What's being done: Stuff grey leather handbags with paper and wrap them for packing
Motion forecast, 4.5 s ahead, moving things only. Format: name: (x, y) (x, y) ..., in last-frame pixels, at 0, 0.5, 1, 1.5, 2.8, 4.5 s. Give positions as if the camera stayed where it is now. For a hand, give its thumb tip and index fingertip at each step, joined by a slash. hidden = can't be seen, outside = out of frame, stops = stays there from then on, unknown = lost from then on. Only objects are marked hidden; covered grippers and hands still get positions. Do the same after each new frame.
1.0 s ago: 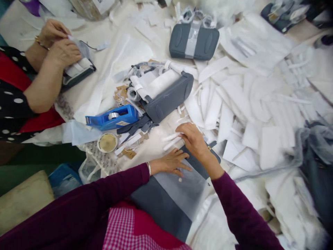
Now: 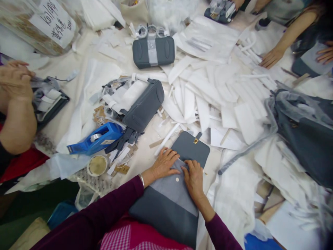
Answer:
grey leather handbag: (171, 193) (171, 193) (169, 194) (162, 211) (155, 214) (170, 217)
left hand: (181, 175)/(180, 157) (179, 175)/(185, 165) (180, 179)/(185, 166) (177, 179)/(181, 170) (166, 170)/(168, 158) (169, 198)/(177, 191)
right hand: (183, 166)/(184, 164) (184, 166)/(184, 164) (197, 143)/(199, 139) (183, 182)/(182, 179) (171, 187)/(178, 191) outside/(175, 247)

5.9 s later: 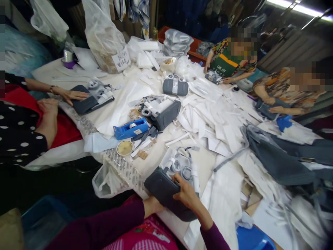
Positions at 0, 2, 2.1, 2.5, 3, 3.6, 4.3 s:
grey leather handbag: (173, 186) (176, 179) (175, 179) (176, 178) (177, 179) (177, 175) (178, 180)
left hand: (176, 196)/(180, 196) (149, 183)/(150, 177) (148, 181)/(150, 176) (160, 160)/(161, 160) (165, 160)/(167, 158) (172, 150)/(176, 146) (176, 151)/(174, 150)
right hand: (176, 196)/(172, 184) (199, 180)/(194, 178) (198, 178)/(195, 177) (193, 177)/(192, 178) (195, 176)/(194, 177) (199, 162)/(201, 163) (197, 165)/(202, 163)

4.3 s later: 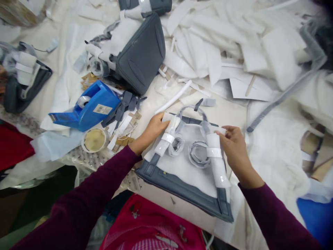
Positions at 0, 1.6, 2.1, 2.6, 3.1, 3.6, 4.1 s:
grey leather handbag: (187, 167) (174, 220) (149, 210) (180, 182) (178, 198) (181, 205) (180, 188)
left hand: (171, 121)/(170, 120) (141, 190)/(140, 172) (137, 202)/(143, 186) (144, 194)/(152, 175) (147, 199)/(145, 160) (144, 200)/(147, 175) (153, 181)/(149, 170)

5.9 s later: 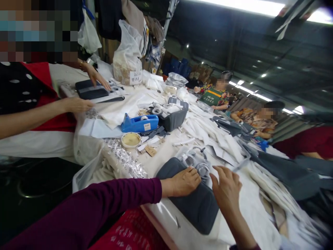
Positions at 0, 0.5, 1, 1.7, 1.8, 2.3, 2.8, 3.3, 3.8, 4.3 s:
grey leather handbag: (191, 191) (189, 184) (190, 184) (190, 185) (191, 186) (192, 187) (190, 187) (192, 188) (193, 189) (188, 189)
white foam strip: (184, 142) (184, 142) (182, 142) (244, 204) (242, 208) (243, 214) (233, 210) (226, 205) hidden hidden
left hand: (198, 184)/(198, 181) (198, 183)/(198, 180) (200, 190)/(198, 176) (198, 189)/(199, 179) (198, 190)/(200, 179) (198, 191)/(200, 179) (199, 191)/(201, 179) (198, 191)/(200, 179) (200, 188)/(198, 178) (196, 177)/(198, 177)
right hand: (210, 174)/(211, 169) (195, 153)/(193, 150) (194, 140)/(189, 139) (268, 226)/(263, 220) (268, 229)/(262, 223) (261, 223)/(254, 219) (251, 218)/(244, 215) (223, 206)/(220, 204) (218, 204)/(217, 200) (204, 169)/(197, 160)

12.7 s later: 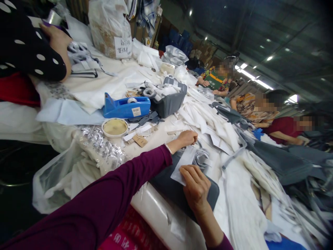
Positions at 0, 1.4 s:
white tissue paper band: (183, 165) (175, 188)
left hand: (192, 140)/(196, 143) (179, 185)/(191, 179)
right hand: (189, 176)/(178, 171) outside/(182, 228)

